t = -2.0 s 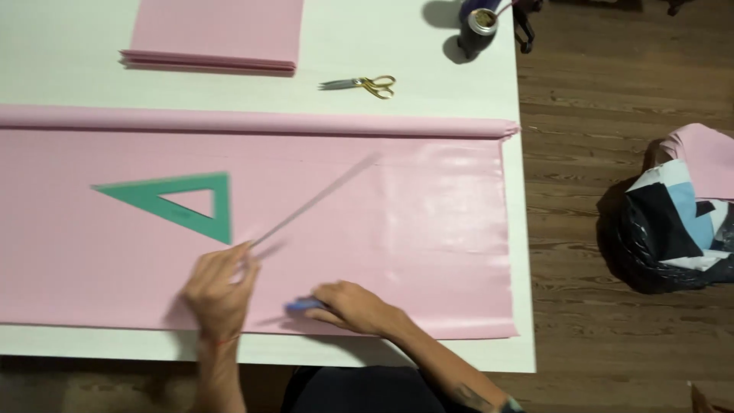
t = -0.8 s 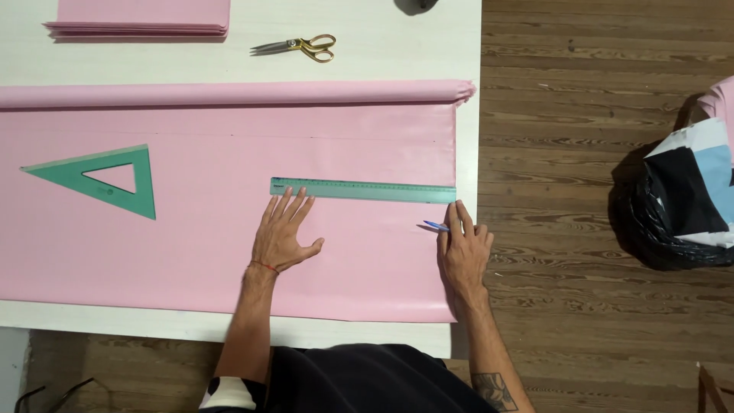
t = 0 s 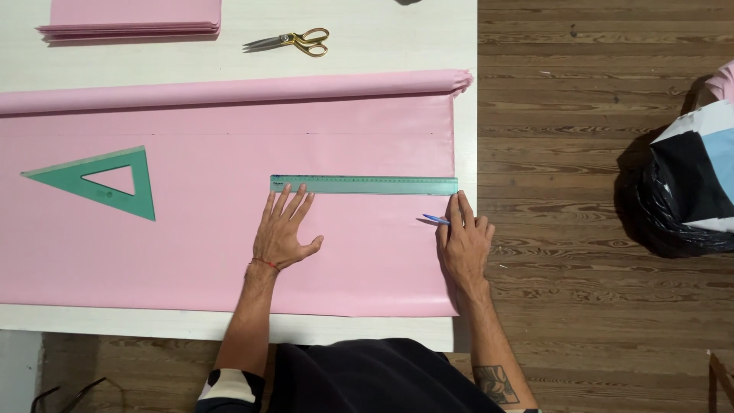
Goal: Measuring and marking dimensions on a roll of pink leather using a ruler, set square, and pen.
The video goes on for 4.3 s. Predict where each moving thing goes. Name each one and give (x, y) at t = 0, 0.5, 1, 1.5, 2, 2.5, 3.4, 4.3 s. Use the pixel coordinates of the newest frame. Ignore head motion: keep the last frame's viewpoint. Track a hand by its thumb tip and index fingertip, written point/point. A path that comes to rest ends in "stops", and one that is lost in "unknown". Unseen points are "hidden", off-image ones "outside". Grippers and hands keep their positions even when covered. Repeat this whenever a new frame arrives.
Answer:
blue ballpoint pen: (443, 220) (448, 219) (421, 178) (323, 153) (306, 163) (306, 164) (331, 130) (333, 130)
right hand: (444, 220)/(456, 196) (444, 218)/(459, 194) (423, 194)/(427, 190) (325, 142)/(317, 140) (287, 169)/(300, 167) (286, 168)/(301, 167) (317, 120)/(324, 128) (318, 120)/(326, 127)

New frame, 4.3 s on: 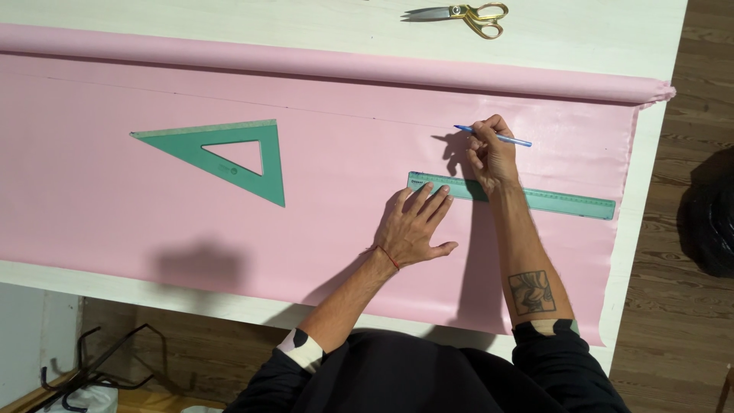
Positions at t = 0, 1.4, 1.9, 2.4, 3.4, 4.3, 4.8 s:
green straight ruler: (512, 196) (510, 196) (511, 197) (512, 197) (513, 204) (443, 296) (420, 278)
blue ballpoint pen: (493, 134) (450, 168) (448, 170) (448, 169) (534, 176) (534, 348) (511, 343)
left hand: (456, 246)/(447, 198) (457, 247)/(444, 200) (457, 247)/(445, 199) (456, 248)/(445, 200) (455, 246)/(448, 209) (366, 305)/(378, 296) (335, 294)/(350, 281)
right hand: (478, 121)/(486, 130) (424, 171)/(438, 169) (423, 170)/(437, 170) (424, 169)/(438, 169) (515, 151)/(517, 148) (545, 321)/(551, 309) (494, 315)/(527, 295)

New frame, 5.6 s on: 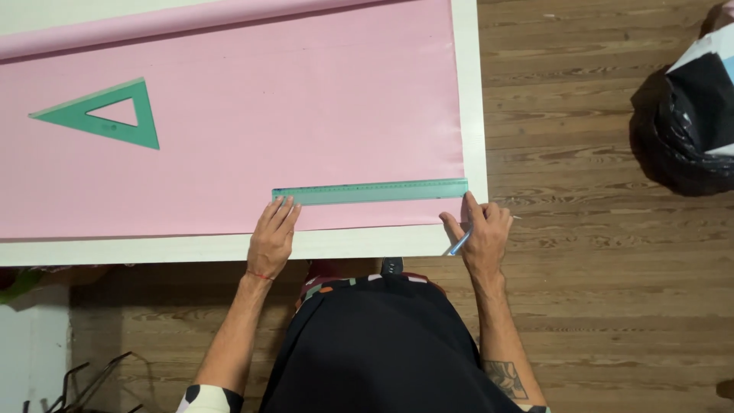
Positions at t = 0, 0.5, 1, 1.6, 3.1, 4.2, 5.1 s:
green straight ruler: (370, 192) (375, 191) (377, 194) (378, 201) (355, 196) stops
blue ballpoint pen: (462, 240) (466, 238) (480, 243) (311, 176) (311, 149) (307, 162) (291, 180)
right hand: (440, 217)/(468, 195) (442, 217)/(473, 194) (476, 208)/(479, 194) (290, 182)/(300, 178) (289, 151)/(300, 152) (286, 165)/(294, 163) (270, 186)/(282, 182)

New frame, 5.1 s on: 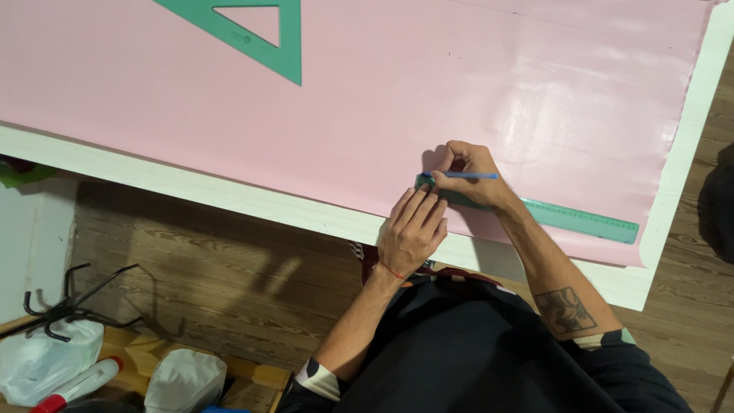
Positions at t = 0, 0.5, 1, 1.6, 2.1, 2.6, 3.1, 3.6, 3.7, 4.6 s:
green straight ruler: (526, 210) (528, 210) (525, 215) (433, 169) (481, 146) (481, 141) (484, 142) (487, 139) (487, 138) (482, 136)
blue ballpoint pen: (461, 176) (461, 174) (478, 153) (522, 174) (542, 195) (535, 193) (531, 193) (531, 192) (531, 192) (524, 166)
left hand: (444, 219)/(442, 202) (445, 220)/(442, 204) (436, 222)/(433, 207) (401, 162)/(376, 109) (447, 165)/(456, 101) (439, 187)/(456, 111) stops
right hand: (432, 176)/(448, 175) (433, 176)/(448, 175) (449, 149)/(463, 153) (499, 161)/(510, 170) (521, 178)/(531, 190) (514, 179)/(524, 191) (511, 178)/(521, 190) (512, 177)/(521, 189) (511, 177)/(520, 189) (507, 152)/(511, 157)

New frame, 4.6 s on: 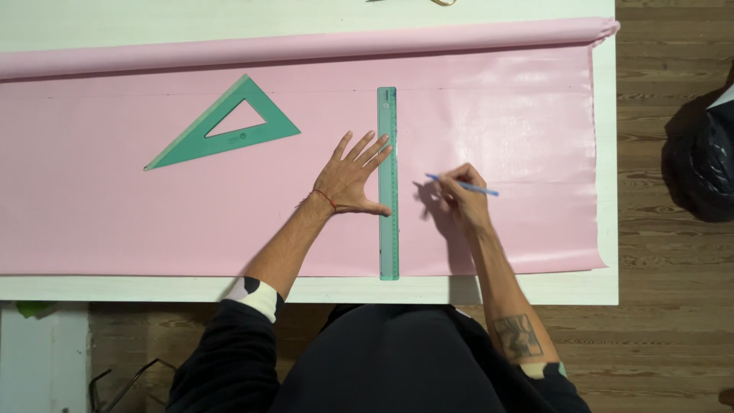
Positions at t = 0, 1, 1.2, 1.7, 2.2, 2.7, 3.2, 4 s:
green straight ruler: (389, 184) (375, 184) (375, 182) (355, 213) (310, 266) (307, 286) (307, 286) (307, 273)
green triangular set square: (233, 123) (233, 123) (233, 123) (233, 123) (233, 123) (233, 123) (227, 159) (532, 208)
blue ballpoint pen: (462, 185) (419, 166) (422, 286) (500, 274) (491, 265) (467, 278) (456, 271) (606, 252)
left hand: (390, 220)/(389, 148) (387, 223)/(384, 152) (385, 223)/(382, 151) (364, 237)/(348, 174) (310, 270)/(283, 246) (260, 217)/(244, 205) (261, 192)/(244, 169) (314, 306)/(312, 275)
right hand: (444, 175)/(449, 179) (410, 156)/(410, 157) (408, 287)/(411, 283) (495, 265)/(492, 254) (486, 262)/(476, 264) (442, 286)/(457, 282) (424, 278)/(440, 273) (558, 251)/(576, 258)

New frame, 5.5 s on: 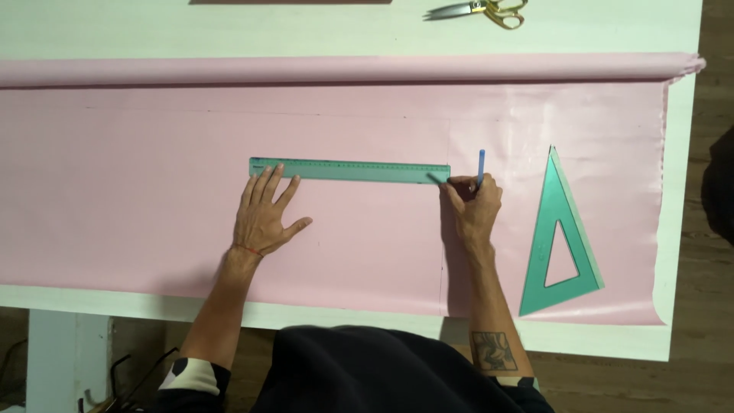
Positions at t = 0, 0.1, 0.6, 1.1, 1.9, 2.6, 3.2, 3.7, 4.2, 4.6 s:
blue ballpoint pen: (481, 172) (480, 170) (480, 166) (508, 168) (330, 156) (338, 154) (355, 125) (358, 126) (345, 139) (334, 149)
left hand: (311, 218)/(296, 175) (312, 220)/(297, 177) (312, 219)/(296, 174) (327, 225)/(310, 176) (352, 236)/(342, 194) (357, 236)/(348, 195) (355, 229)/(343, 184) (356, 229)/(342, 181) (357, 230)/(344, 183) (358, 228)/(346, 188)
right hand: (442, 183)/(460, 182) (444, 184)/(463, 185) (444, 179)/(460, 179) (499, 168)/(474, 172) (307, 163)/(320, 158) (314, 159)/(329, 157) (331, 122)/(343, 127) (333, 121)/(346, 126) (322, 139)/(334, 140) (311, 155)/(324, 152)

